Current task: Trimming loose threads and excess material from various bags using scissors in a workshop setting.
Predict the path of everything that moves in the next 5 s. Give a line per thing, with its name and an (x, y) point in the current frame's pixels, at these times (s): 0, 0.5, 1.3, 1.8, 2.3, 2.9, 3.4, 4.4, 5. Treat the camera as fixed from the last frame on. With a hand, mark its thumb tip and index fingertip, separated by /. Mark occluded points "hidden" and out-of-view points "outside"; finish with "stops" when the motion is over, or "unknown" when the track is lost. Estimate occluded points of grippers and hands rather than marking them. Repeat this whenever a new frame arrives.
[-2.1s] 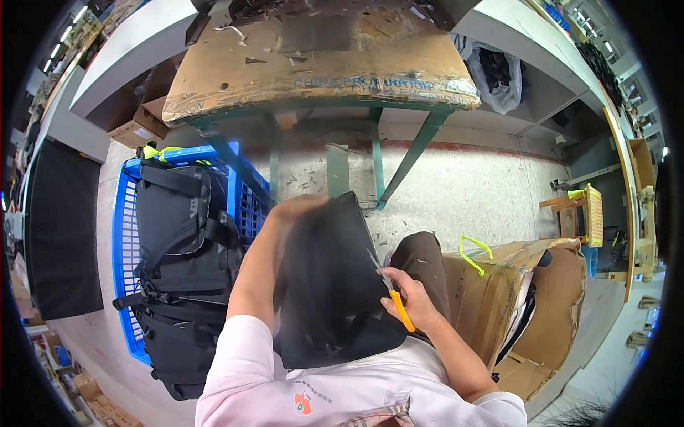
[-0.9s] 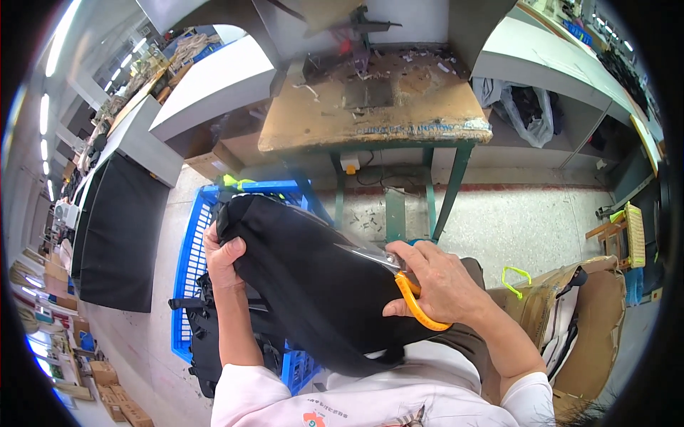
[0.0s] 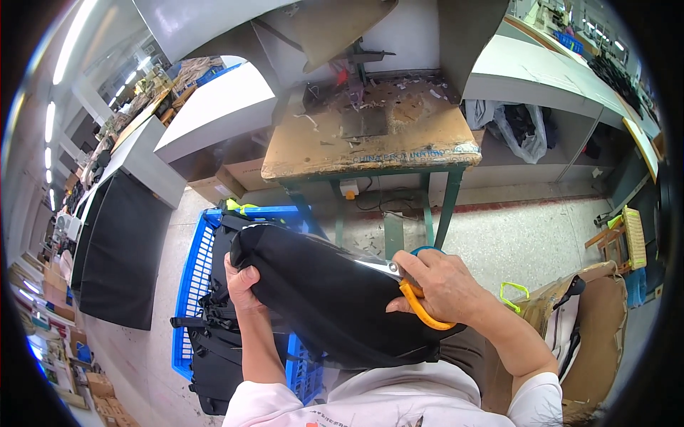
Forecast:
orange and teal handled scissors: (401, 274) (399, 274) (470, 268) (453, 303) (448, 302) (439, 290) (429, 287) (432, 272) (404, 212)
black backpack panel with beige lining: (333, 297) (338, 300) (342, 294) (332, 300) (328, 299) (331, 295) (333, 293) (349, 275) (325, 210)
left hand: (256, 272)/(259, 236) (261, 273)/(265, 236) (249, 253)/(247, 227) (233, 252)/(235, 235) (235, 251)/(236, 235) (235, 249)/(247, 237) (246, 251)/(251, 236) (276, 238)/(279, 217) (306, 121)/(310, 112)
right hand: (388, 312)/(404, 270) (387, 313)/(400, 266) (459, 301)/(459, 256) (444, 341)/(445, 292) (440, 334)/(447, 294) (429, 319)/(438, 282) (423, 324)/(428, 282) (416, 295)/(424, 266) (384, 232)/(390, 205)

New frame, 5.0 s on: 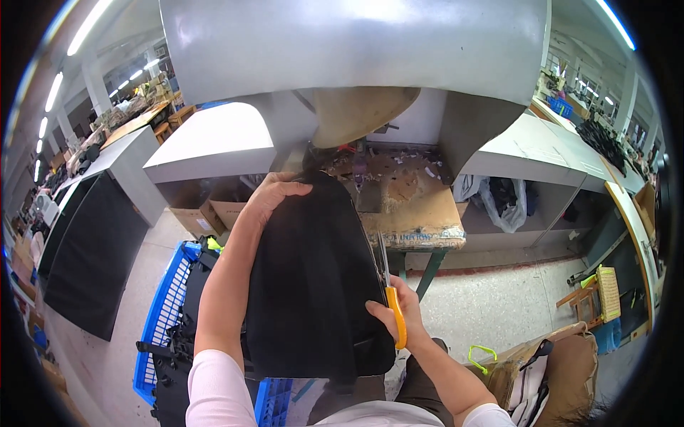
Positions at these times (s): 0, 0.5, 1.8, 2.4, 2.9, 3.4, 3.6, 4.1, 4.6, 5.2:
orange and teal handled scissors: (389, 288) (388, 279) (447, 333) (409, 280) (422, 276) (405, 268) (390, 248) (379, 219) (381, 215) (438, 299)
black backpack panel with beige lining: (315, 280) (316, 270) (354, 328) (358, 346) (346, 341) (291, 293) (275, 259) (274, 224) (281, 218) (334, 310)
left hand: (308, 189)/(312, 178) (317, 178)/(321, 173) (290, 346)/(292, 331) (329, 330)/(337, 308) (273, 329)/(276, 319) (200, 249)/(203, 243) (189, 202)/(193, 199) (203, 158)/(205, 158) (216, 153)/(218, 153) (252, 259)/(255, 255)
right hand: (368, 305)/(376, 280) (365, 296)/(374, 272) (427, 342)/(436, 318) (396, 316)/(394, 283) (401, 306)/(406, 276) (381, 287)/(387, 261) (364, 262)/(371, 244) (354, 226)/(367, 214) (355, 224)/(367, 211) (419, 311)/(416, 289)

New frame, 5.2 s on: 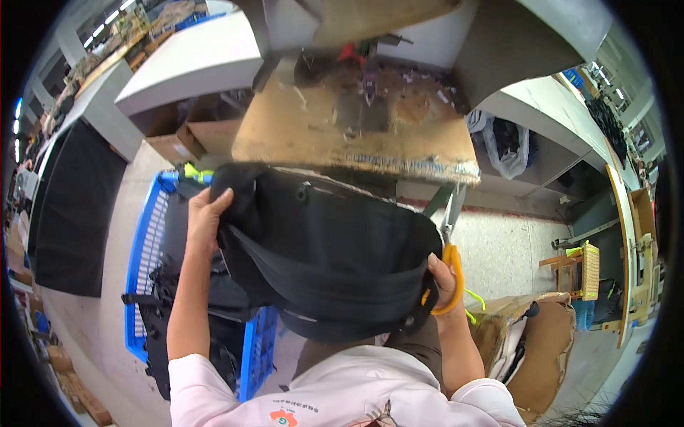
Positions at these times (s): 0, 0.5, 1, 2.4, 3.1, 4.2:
orange and teal handled scissors: (448, 246) (482, 293) (463, 274) (426, 290) (409, 301) (405, 293)
black backpack panel with beige lining: (329, 251) (360, 306) (376, 311) (377, 320) (382, 331) (380, 327)
left hand: (230, 190)/(234, 185) (285, 274)/(282, 255) (296, 287)/(292, 261) (288, 303)/(284, 276) (288, 308)/(282, 282) (288, 305)/(284, 283)
right hand: (428, 258)/(422, 230) (464, 304)/(473, 276) (453, 324)/(457, 259) (422, 334)/(424, 278) (410, 343)/(411, 289) (399, 330)/(399, 281)

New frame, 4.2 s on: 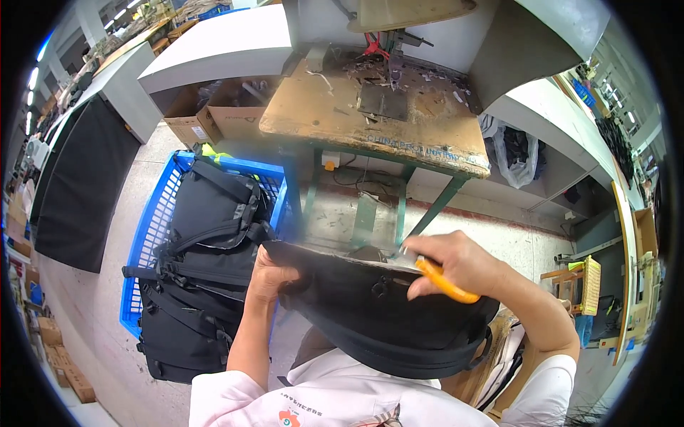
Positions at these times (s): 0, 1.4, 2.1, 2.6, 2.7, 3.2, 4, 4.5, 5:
orange and teal handled scissors: (419, 263) (394, 358) (392, 352) (426, 323) (426, 317) (259, 288) (409, 287) (455, 331) (494, 358)
black backpack panel with beige lining: (385, 312) (354, 317) (338, 314) (333, 307) (332, 306) (204, 331) (204, 267) stops
black backpack panel with straps: (184, 331) (184, 331) (184, 331) (184, 331) (184, 331) (184, 331) (184, 331) (184, 331) (199, 330)
left hand: (298, 274)/(297, 252) (364, 326)/(358, 298) (389, 334)/(394, 326) (365, 352)/(367, 334) (349, 355)/(355, 339) (136, 305)/(145, 298) (170, 271)/(155, 258) (218, 327)/(214, 328) (199, 353)/(195, 359)
right hand: (411, 300)/(412, 252) (397, 366)/(392, 345) (399, 358)/(396, 339) (417, 328)/(422, 305) (416, 324)/(422, 299) (240, 311)/(246, 267) (392, 297)/(404, 273) (445, 332)/(460, 318) (480, 357)/(494, 348)

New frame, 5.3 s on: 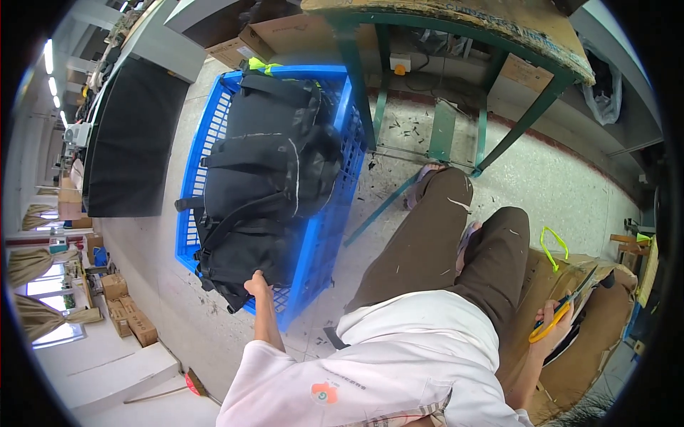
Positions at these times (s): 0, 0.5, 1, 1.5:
orange and teal handled scissors: (564, 303) (562, 310) (554, 325) (553, 307)
black backpack panel with straps: (244, 254) (205, 234) stops
left hand: (260, 270)/(258, 273) (291, 255)/(284, 256) (294, 160)/(291, 137) (284, 156)/(279, 149)
right hand: (550, 303)/(566, 292) (547, 310)/(567, 295) (542, 323)/(561, 308) (540, 310)/(559, 294)

